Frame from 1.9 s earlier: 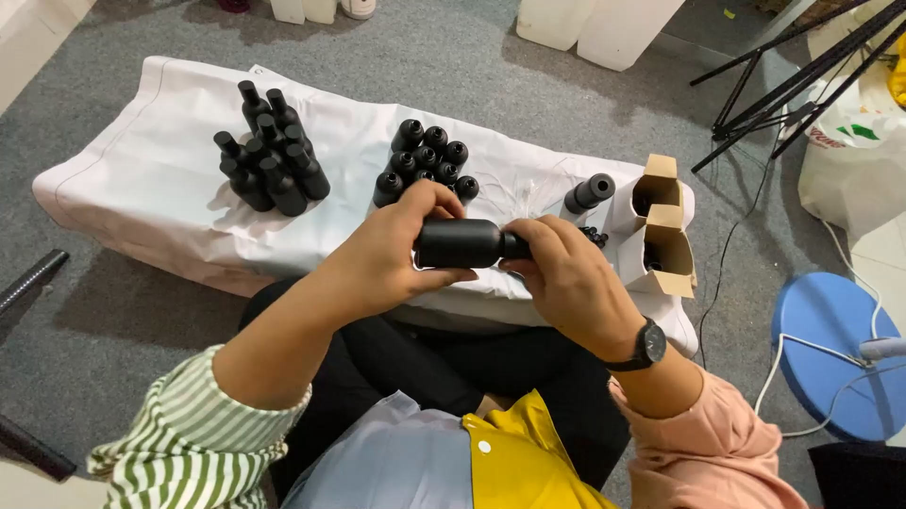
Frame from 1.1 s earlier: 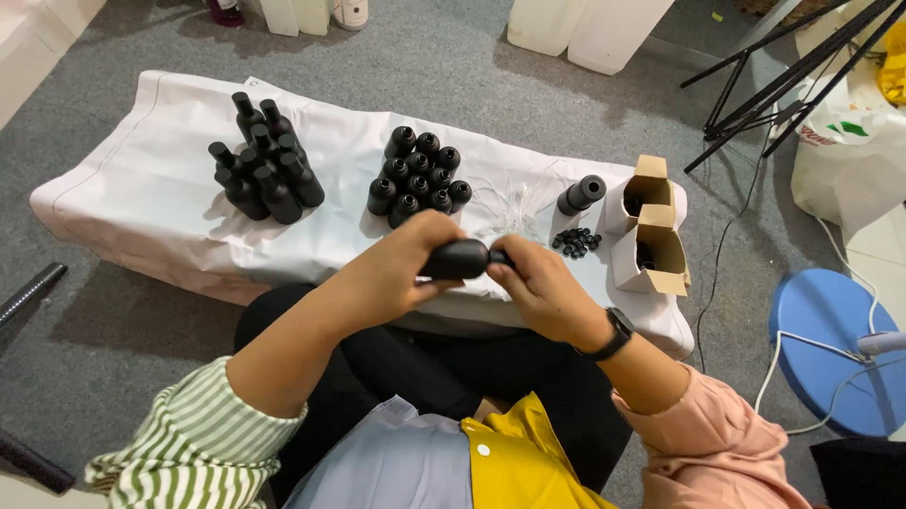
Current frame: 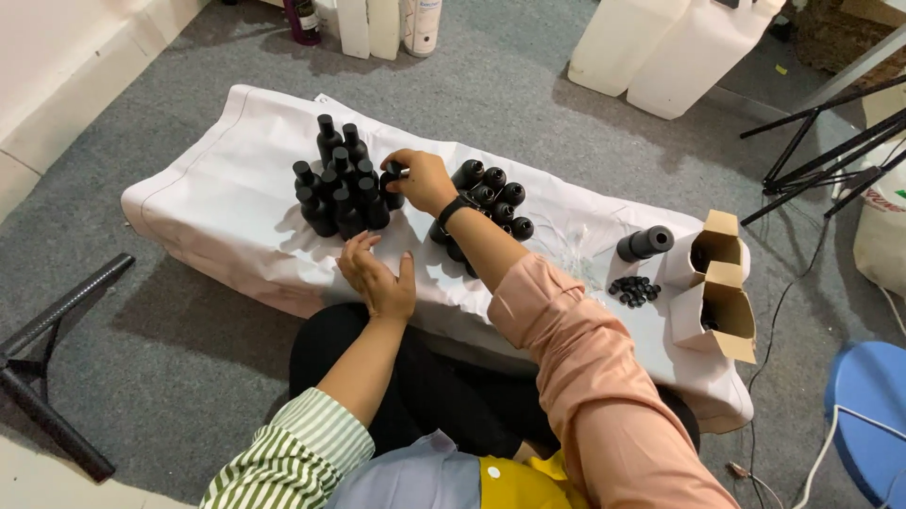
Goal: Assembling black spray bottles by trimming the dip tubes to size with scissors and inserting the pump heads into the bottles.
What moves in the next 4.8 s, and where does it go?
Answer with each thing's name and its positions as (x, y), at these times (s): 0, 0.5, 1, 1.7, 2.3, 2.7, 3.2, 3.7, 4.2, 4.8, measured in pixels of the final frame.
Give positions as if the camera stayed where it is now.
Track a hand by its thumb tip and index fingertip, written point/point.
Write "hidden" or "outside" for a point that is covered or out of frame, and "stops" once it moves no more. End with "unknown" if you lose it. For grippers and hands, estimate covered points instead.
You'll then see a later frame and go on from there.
clear pump head with dip tube: hidden hidden hidden hidden hidden hidden (570, 240) (621, 229) (629, 227) (518, 241)
left hand: (409, 253)/(379, 240) (411, 255)/(382, 241) (410, 255)/(381, 241) (408, 260)/(382, 248) (534, 317)/(536, 300) (540, 333)/(533, 293) (543, 341)/(533, 292) (541, 329)/(531, 290) (557, 277)/(559, 251) (526, 280)/(533, 269)
right hand: (387, 188)/(384, 165) (394, 193)/(392, 156) (492, 247)/(488, 231) (542, 248)/(549, 246) (543, 252)/(550, 232) (547, 245)/(550, 239) (574, 231)/(578, 225) (618, 229)/(623, 222) (638, 214)/(653, 212) (547, 296)/(544, 290)

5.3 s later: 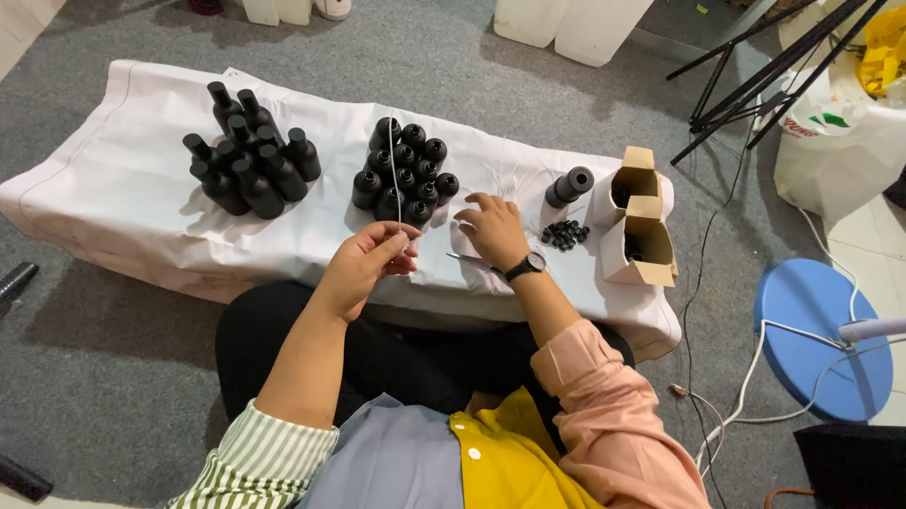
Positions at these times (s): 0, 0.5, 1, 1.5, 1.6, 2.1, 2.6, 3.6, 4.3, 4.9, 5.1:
clear pump head with dip tube: (396, 198) (398, 202) (415, 220) (422, 202) (427, 209) (469, 288) (473, 297) (479, 281) (455, 290) (455, 258) (437, 277)
scissors with black and pink handles: (486, 264) (486, 264) (498, 262) (531, 254) (521, 255) (540, 243) (552, 262) (538, 274) (538, 274) (506, 277) (498, 279)
left hand: (402, 235)/(416, 230) (398, 248)/(411, 245) (411, 266)/(398, 246) (403, 248)/(406, 242) (405, 250)/(414, 247) (445, 301)/(454, 306) (446, 310)/(458, 315) (482, 257)/(479, 245) (468, 244)/(476, 238) (470, 249)/(469, 236) (458, 242)/(463, 236)
right hand: (461, 229)/(458, 222) (490, 232)/(490, 218) (515, 275)/(516, 263) (514, 287)/(516, 278) (500, 295)/(506, 280) (478, 270)/(500, 261) (487, 288)/(508, 278) (481, 289)/(505, 282) (488, 294)/(511, 290) (468, 307)/(477, 298) (465, 310)/(472, 296)

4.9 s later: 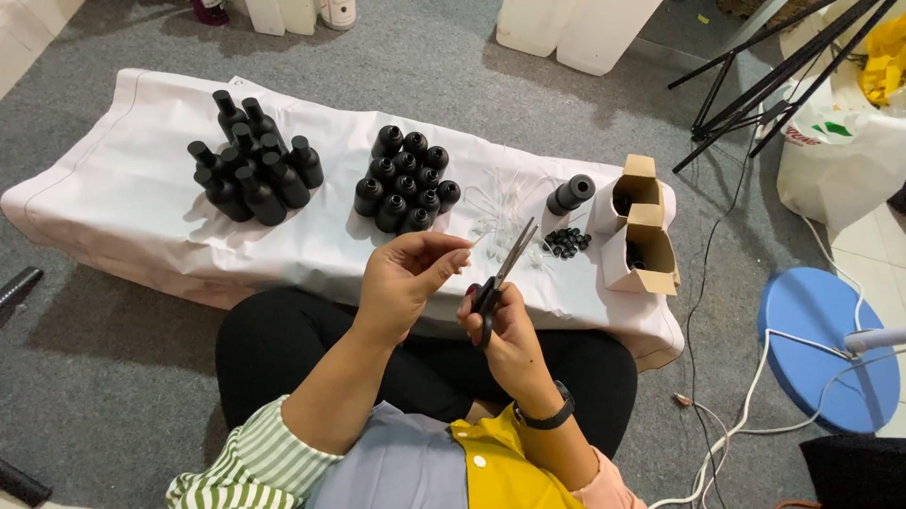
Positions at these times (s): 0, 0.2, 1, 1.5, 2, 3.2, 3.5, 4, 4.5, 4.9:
clear pump head with dip tube: (453, 264) (435, 283) (425, 291) (432, 269) (429, 273) (436, 285) stops
scissors with black and pink handles: (497, 281) (490, 283) (501, 278) (475, 289) stops
left hand: (467, 255)/(467, 243) (455, 248)/(461, 243) (435, 249)/(439, 237) (461, 268)/(456, 254) (466, 275)/(461, 263) (466, 285)/(461, 273) (467, 285)/(461, 271) (467, 283)/(461, 273) (467, 287)/(465, 271) (470, 290)/(466, 270)
right hand: (465, 313)/(475, 304) (463, 316)/(470, 302) (470, 307)/(490, 290) (452, 328)/(474, 307) (453, 328)/(476, 312) (455, 321)/(473, 312) (452, 320)/(472, 310) (453, 319)/(477, 312) stops

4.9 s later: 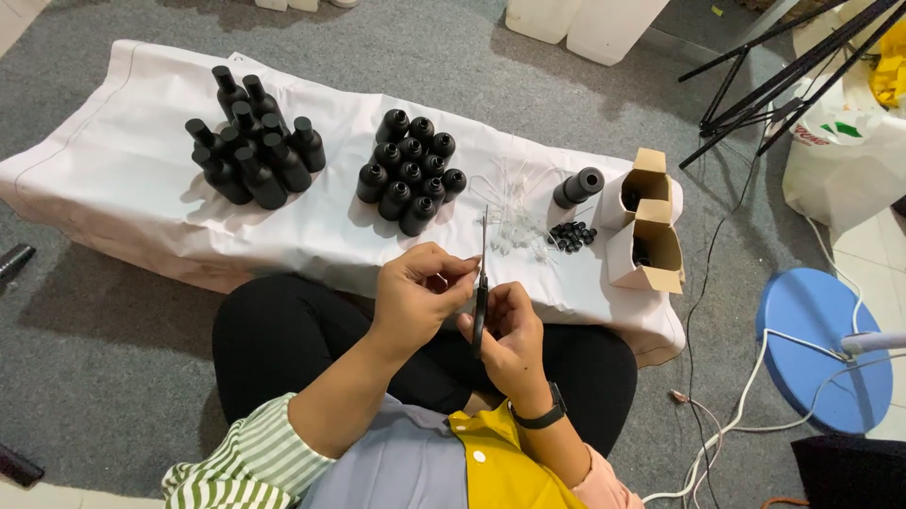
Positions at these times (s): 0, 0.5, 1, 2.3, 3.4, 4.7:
clear pump head with dip tube: (444, 280) (446, 280) (443, 277) (451, 273) (444, 271) (457, 260)
scissors with black and pink handles: (481, 279) (481, 279) (481, 276) (488, 276) (497, 270) (488, 260)
left hand: (477, 283)/(474, 262) (477, 282)/(475, 262) (473, 275)/(470, 255) (481, 270)/(477, 255) (476, 263)/(472, 249) (409, 228)/(409, 224)
right hand: (460, 311)/(483, 309) (459, 312)/(484, 311) (458, 307)/(483, 310) (464, 301)/(485, 311) (471, 292)/(490, 302) (493, 289)/(500, 274)

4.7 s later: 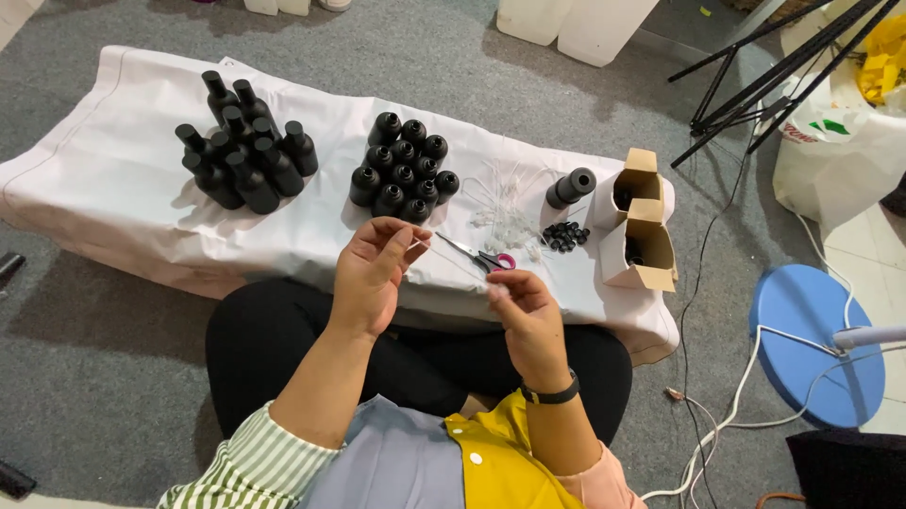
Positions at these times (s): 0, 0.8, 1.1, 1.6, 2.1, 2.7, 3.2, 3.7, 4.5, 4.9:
clear pump head with dip tube: (453, 262) hidden hidden hidden (619, 243) (603, 262) (587, 261) (572, 261) (531, 264) (513, 270)
black bottle without cap: (446, 185) (446, 185) (444, 185) (458, 219) (444, 234) (435, 239) (439, 254) (432, 259) (434, 266) (434, 269)
left hand: (405, 231)/(405, 227) (393, 246)/(394, 233) (406, 253)/(400, 230) (461, 258)/(439, 194) (432, 238)/(441, 231) (427, 249)/(422, 224) (430, 268)/(427, 229) (427, 276)/(422, 229) (430, 283)/(424, 238) (432, 286)/(428, 243)
right hand: (489, 290)/(495, 275) (465, 208)/(449, 165) (452, 202)/(448, 179) (461, 224)/(467, 191) (696, 244)/(670, 225) (672, 269)/(678, 243) (663, 268)/(666, 252) (652, 267)/(658, 253) (578, 265)/(580, 248) (549, 273)/(554, 261)

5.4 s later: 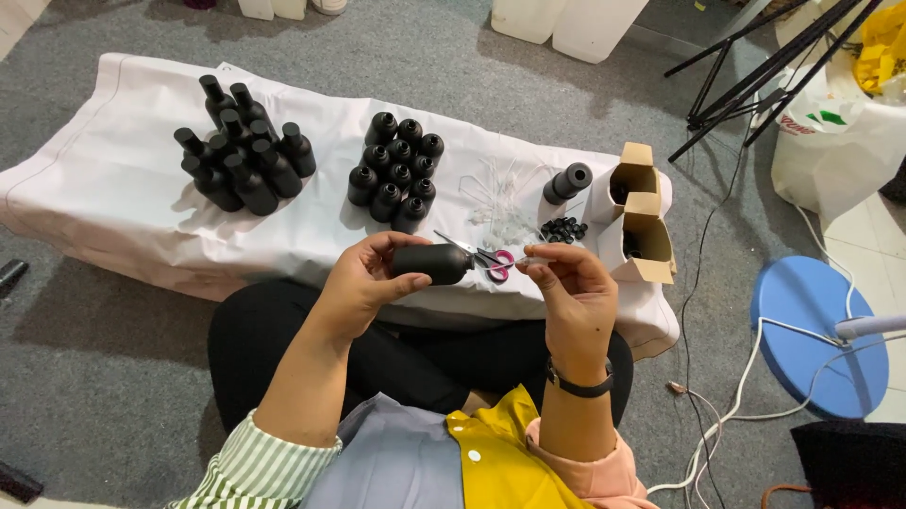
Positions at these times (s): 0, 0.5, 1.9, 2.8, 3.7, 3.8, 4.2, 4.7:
clear pump head with dip tube: (507, 264) (503, 262) (488, 276) (495, 285) (491, 293) (487, 294) (487, 272) (478, 244)
black bottle without cap: (430, 263) (432, 269) (444, 281) (453, 293) (466, 311) (463, 312) (467, 292) (472, 277)
left hand: (429, 281)/(424, 242) (434, 284)/(429, 246) (440, 283)/(436, 272) (444, 269)/(448, 294) (486, 334)/(487, 308) (484, 334)/(483, 307) (491, 314)/(488, 281) (466, 267)/(490, 244)
right hand: (533, 262)/(537, 253) (524, 263)/(530, 256) (489, 279)/(498, 269) (494, 294)/(493, 269) (483, 292)/(489, 296) (481, 292)/(490, 301) (482, 286)/(501, 300) (468, 307)/(468, 275)

